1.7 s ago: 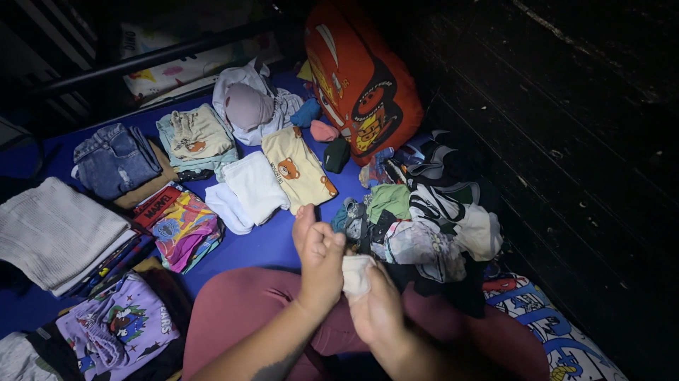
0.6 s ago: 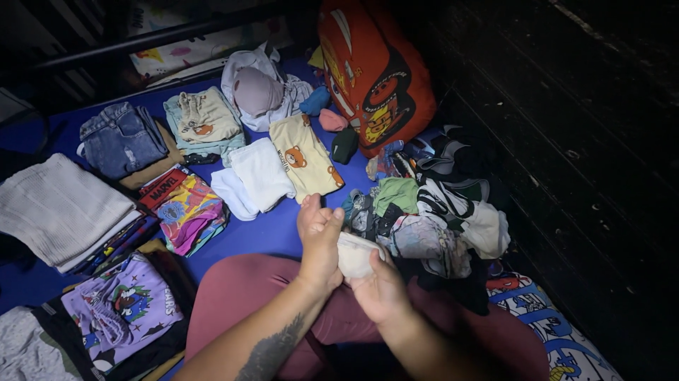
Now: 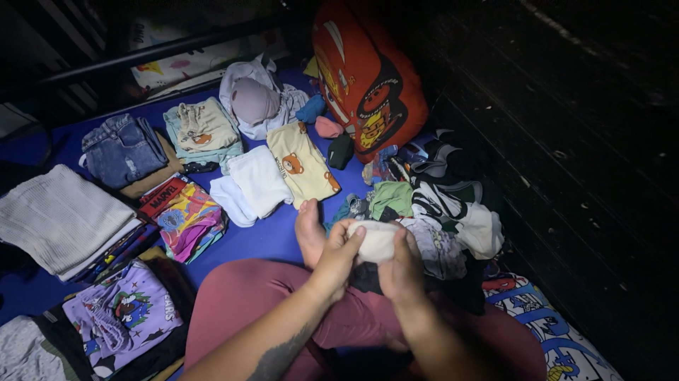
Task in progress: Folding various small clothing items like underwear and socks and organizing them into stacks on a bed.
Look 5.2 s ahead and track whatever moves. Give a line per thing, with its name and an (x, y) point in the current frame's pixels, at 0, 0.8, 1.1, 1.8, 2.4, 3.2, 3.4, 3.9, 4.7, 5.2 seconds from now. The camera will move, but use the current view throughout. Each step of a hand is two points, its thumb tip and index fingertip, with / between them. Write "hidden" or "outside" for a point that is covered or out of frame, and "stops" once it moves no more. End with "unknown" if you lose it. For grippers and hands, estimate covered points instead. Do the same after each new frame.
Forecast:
cream rolled underwear: (376, 241) (367, 260) (357, 249) (362, 166) stops
blue Spider-Man boxer briefs: (383, 165) (383, 165) (383, 165) (390, 163) (372, 219) (340, 316) (341, 369) outside (313, 338) (315, 355)
left hand: (361, 227)/(360, 224) (337, 220)/(344, 208) (327, 213)/(313, 194) (296, 203)/(284, 195) (349, 222)/(317, 170) (285, 321)/(302, 285) (280, 380)/(294, 361) outside outside/(193, 374) outside
right hand: (405, 230)/(390, 223) (384, 249)/(357, 243) (362, 238)/(336, 248) (373, 173)/(389, 166) (416, 200)/(411, 186) (430, 290)/(434, 286) (417, 311)/(419, 318) outside/(449, 371) (412, 330)/(422, 320) (411, 328)/(443, 320)

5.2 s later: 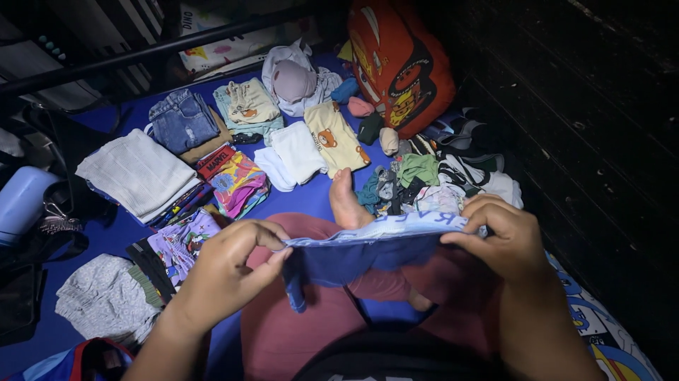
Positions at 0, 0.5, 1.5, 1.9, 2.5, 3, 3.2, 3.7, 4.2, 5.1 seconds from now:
blue Spider-Man boxer briefs: (366, 252) (348, 246) (303, 281) (301, 270) (312, 286) (307, 288) (305, 286) (305, 280) (316, 272) (291, 286)
left hand: (287, 254)/(280, 254) (265, 240)/(255, 247) (222, 247)/(223, 232) (295, 319)/(287, 306) (270, 320)/(273, 320) (254, 277)/(251, 265) (251, 274)/(248, 272) (242, 250)/(243, 247) (319, 281)/(310, 247) (275, 255)/(289, 252)
right hand: (441, 243)/(468, 235) (451, 241)/(465, 224) (352, 225)/(352, 219) (346, 248)/(348, 245) (357, 282)/(348, 256) (342, 253)/(339, 245) (343, 243)/(345, 240) (335, 222)/(342, 212) (349, 242)/(343, 228) (270, 304)/(262, 263)

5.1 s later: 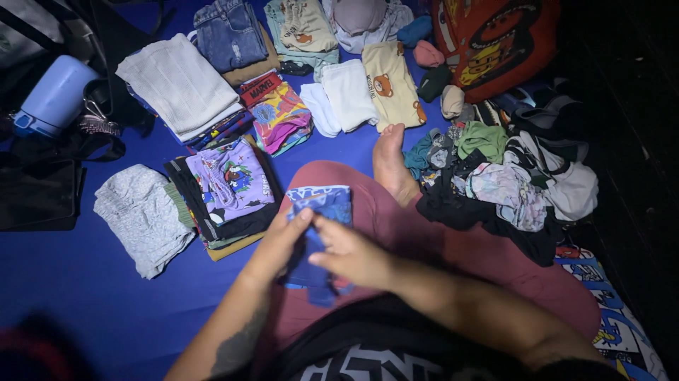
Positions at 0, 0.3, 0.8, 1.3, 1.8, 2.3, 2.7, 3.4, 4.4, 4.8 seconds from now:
blue Spider-Man boxer briefs: (319, 238) (316, 236) (317, 234) (313, 240) (316, 244) (316, 244) (316, 244) (313, 227) (284, 118) (284, 114)
left hand: (316, 207)/(328, 206) (310, 196)/(315, 191) (323, 226)/(332, 207) (287, 200)/(283, 182) (309, 116)/(290, 104) (292, 134)/(286, 120) (294, 134)/(270, 95) (320, 206)/(317, 189) (271, 89)/(268, 89) (260, 73)/(253, 61)
right hand: (304, 256)/(300, 212) (316, 260)/(302, 246) (314, 258)/(310, 216) (331, 290)/(311, 233) (427, 223)/(425, 207) (411, 236)/(407, 218) (410, 235)/(406, 216) stops

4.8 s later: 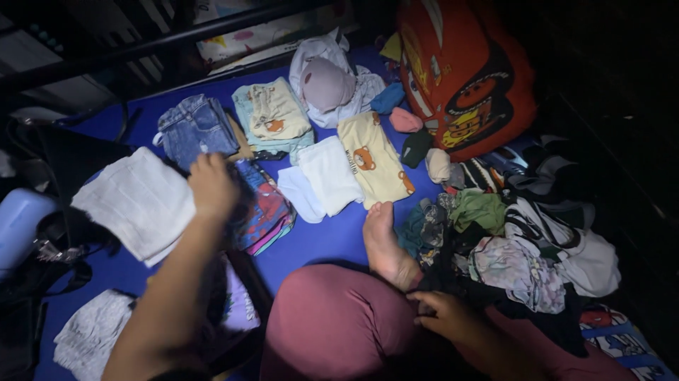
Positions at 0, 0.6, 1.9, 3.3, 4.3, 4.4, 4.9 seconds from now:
blue Spider-Man boxer briefs: (260, 207) (256, 197) (249, 219) stops
gray floral patterned panties: (433, 220) (433, 220) (504, 307) (476, 348) (324, 351) (328, 359) (325, 358)
left hand: (228, 173)/(220, 161) (293, 205)/(262, 180) (436, 277)/(438, 272) (414, 299)/(384, 297) outside outside outside
right hand: (416, 322)/(407, 297) (409, 326)/(402, 302) outside outside outside outside outside

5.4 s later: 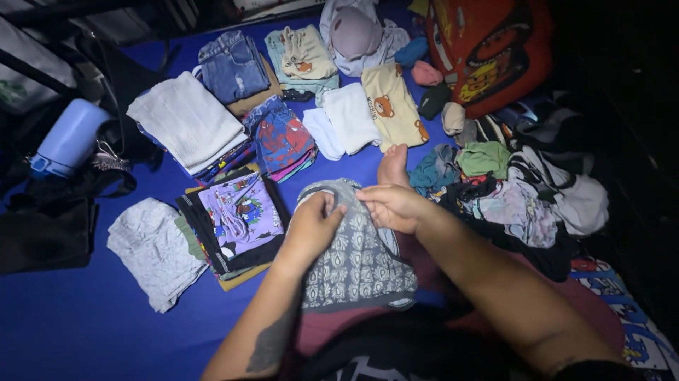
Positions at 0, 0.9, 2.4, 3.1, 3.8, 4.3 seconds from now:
gray floral patterned panties: (352, 252) (342, 249) (341, 243) (343, 244) (346, 230) (344, 226)
left hand: (347, 208)/(337, 205) (296, 264)/(293, 271) (306, 302)/(306, 284) (313, 324)/(316, 298) (313, 264)/(313, 256) (324, 261)/(319, 254)
right hand: (356, 194)/(352, 196) (393, 266)/(395, 264) (398, 289)/(396, 263) (375, 306)/(374, 290) (379, 259)/(385, 257) (364, 265)/(362, 257)

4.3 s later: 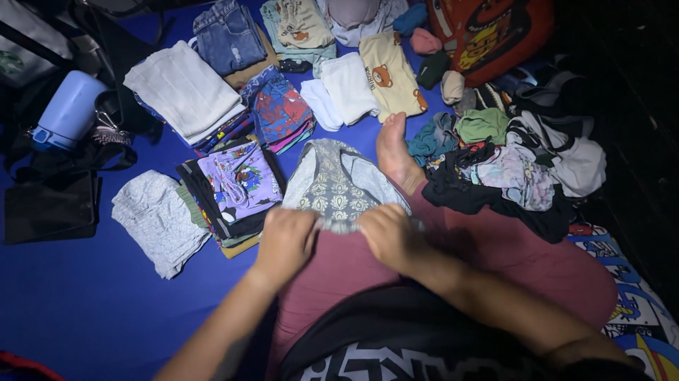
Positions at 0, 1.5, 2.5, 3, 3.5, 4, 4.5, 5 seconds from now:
gray floral patterned panties: (339, 190) (328, 164) (327, 238) (309, 202) (335, 202) (399, 214) (459, 148) (442, 140)
left hand: (320, 225)/(316, 219) (328, 176)/(316, 158) (343, 189)/(341, 176) (313, 176)/(298, 168) (344, 230)/(344, 206) (394, 233)/(395, 197) (447, 147)/(475, 116) (457, 136)/(438, 134)
right hand: (359, 228)/(357, 220) (345, 176)/(345, 172) (349, 233)/(330, 222) (339, 208)/(318, 193) (338, 221)/(334, 219) (425, 211)/(423, 186) (464, 164)/(467, 151) (450, 150)/(458, 140)

